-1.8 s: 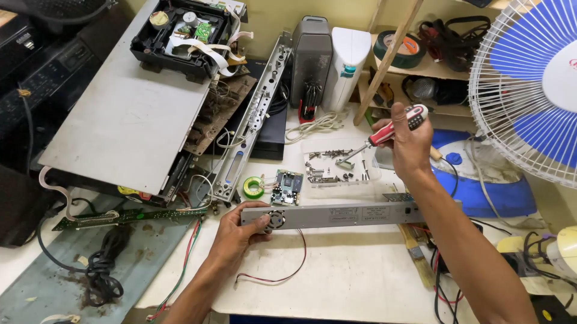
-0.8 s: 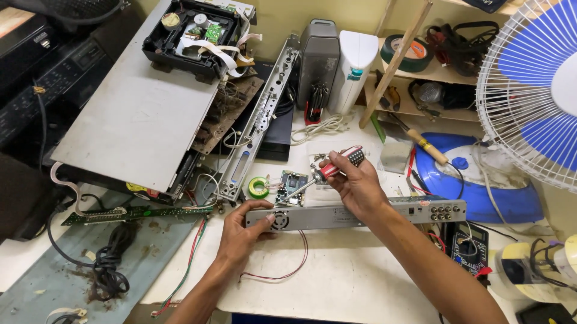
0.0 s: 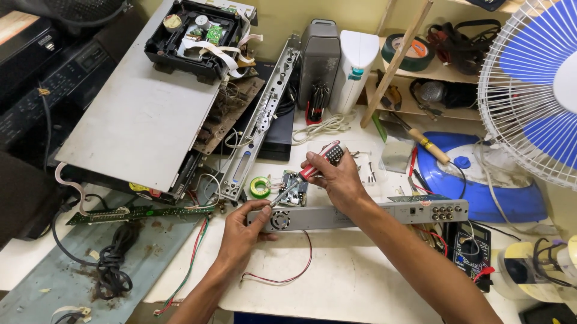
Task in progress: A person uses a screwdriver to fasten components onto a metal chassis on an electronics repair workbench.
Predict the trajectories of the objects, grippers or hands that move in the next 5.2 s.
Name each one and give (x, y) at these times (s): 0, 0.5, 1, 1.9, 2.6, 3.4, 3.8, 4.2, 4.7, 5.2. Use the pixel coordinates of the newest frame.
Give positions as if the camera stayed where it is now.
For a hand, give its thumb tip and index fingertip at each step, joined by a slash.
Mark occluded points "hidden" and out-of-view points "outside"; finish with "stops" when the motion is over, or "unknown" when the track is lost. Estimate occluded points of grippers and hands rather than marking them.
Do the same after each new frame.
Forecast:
stars-and-stripes screwdriver: (309, 171) (321, 177) (323, 182) (318, 184) (330, 184) (335, 202) (332, 206) (327, 214) (317, 210) (301, 203)
right hand: (309, 155)/(322, 153) (327, 162)/(337, 159) (326, 170)/(343, 162) (312, 192)/(342, 163) (338, 179)/(365, 159) (341, 205)/(369, 184) (335, 213)/(368, 195) (329, 225)/(360, 209) (316, 222)/(339, 199) (306, 211)/(300, 187)

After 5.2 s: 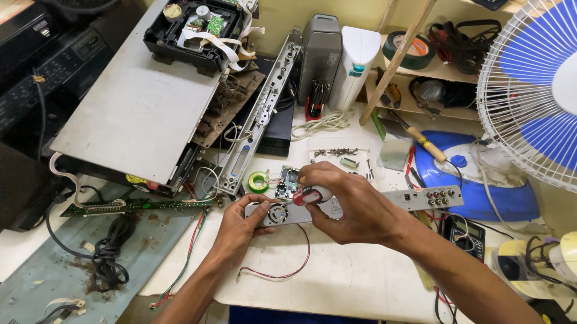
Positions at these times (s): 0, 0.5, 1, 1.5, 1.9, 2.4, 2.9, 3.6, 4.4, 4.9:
stars-and-stripes screwdriver: (304, 197) (301, 195) (303, 193) (304, 199) (316, 198) (346, 191) (349, 196) (341, 203) (334, 201) (331, 202)
right hand: (308, 206)/(303, 181) (300, 200)/(296, 182) (297, 201)/(292, 173) (295, 210)/(306, 192) (311, 212)/(317, 189) (360, 190)/(379, 177) (370, 193)/(384, 187) (352, 208)/(373, 191) (341, 207)/(360, 185) (338, 207)/(357, 187)

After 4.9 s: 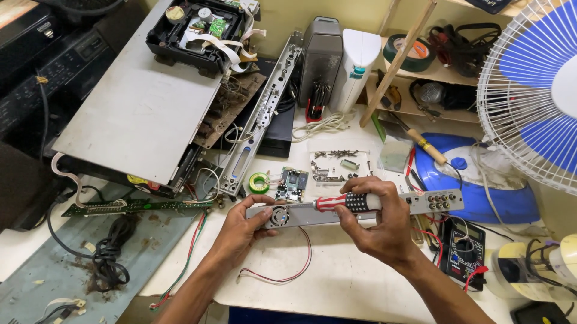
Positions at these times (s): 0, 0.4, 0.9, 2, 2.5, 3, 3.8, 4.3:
stars-and-stripes screwdriver: (332, 203) (317, 203) (296, 205) (294, 207) stops
right hand: (338, 209)/(357, 189) (316, 216)/(323, 195) (303, 212)/(289, 198) (306, 215)/(288, 200) (308, 223)/(289, 196) (298, 211)/(294, 204) (307, 215)/(291, 203) (285, 218)/(291, 199)

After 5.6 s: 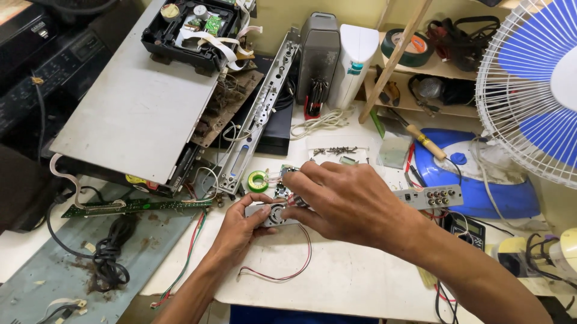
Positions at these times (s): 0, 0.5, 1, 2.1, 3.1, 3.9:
stars-and-stripes screwdriver: (293, 200) (311, 191) (325, 178) (356, 242) (351, 217) (343, 213)
right hand: (283, 214)/(291, 184) (302, 197)/(309, 184) (333, 183)/(349, 168) (359, 260)/(360, 239) (361, 231)/(380, 217) (343, 225)/(366, 210)

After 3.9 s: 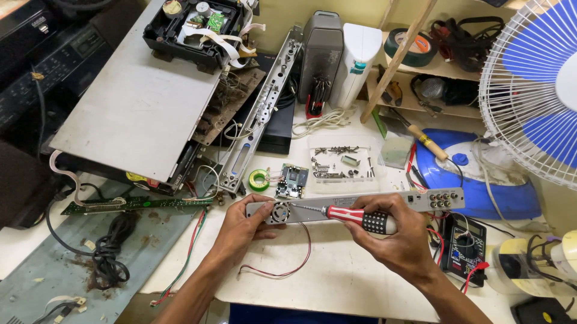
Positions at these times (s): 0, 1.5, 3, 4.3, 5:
stars-and-stripes screwdriver: (344, 214) (295, 205) (295, 208) (357, 205) (361, 220)
right hand: (345, 226)/(368, 211) (290, 215)/(292, 213) (300, 213)/(302, 202) (374, 214)/(383, 201) (381, 235)/(387, 225)

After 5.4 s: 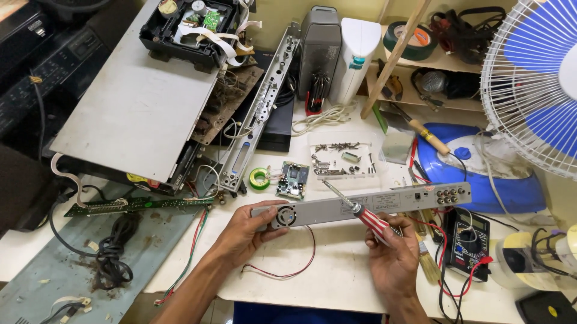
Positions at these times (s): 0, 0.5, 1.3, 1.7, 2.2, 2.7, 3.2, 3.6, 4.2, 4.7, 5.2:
stars-and-stripes screwdriver: (366, 216) (373, 214) (384, 175) (386, 172) (381, 178) (382, 192) (381, 227) (382, 226) (378, 230) stops
long gray metal panel with small fan: (362, 205) (361, 202) (375, 170) (379, 168) (378, 172) (375, 176) stops
left hand: (276, 211)/(286, 204) (270, 206)/(281, 198) (288, 187)/(295, 176) (296, 184)/(303, 174) (296, 193)/(304, 181) (297, 196)/(304, 182) stops
right hand: (386, 232)/(393, 223) (395, 230)/(400, 221) (412, 184)/(416, 179) (412, 180)/(417, 177) (404, 185)/(411, 182) (409, 196)/(411, 195) (404, 232)/(405, 225) (405, 231)/(407, 226) (399, 233)/(401, 230) stops

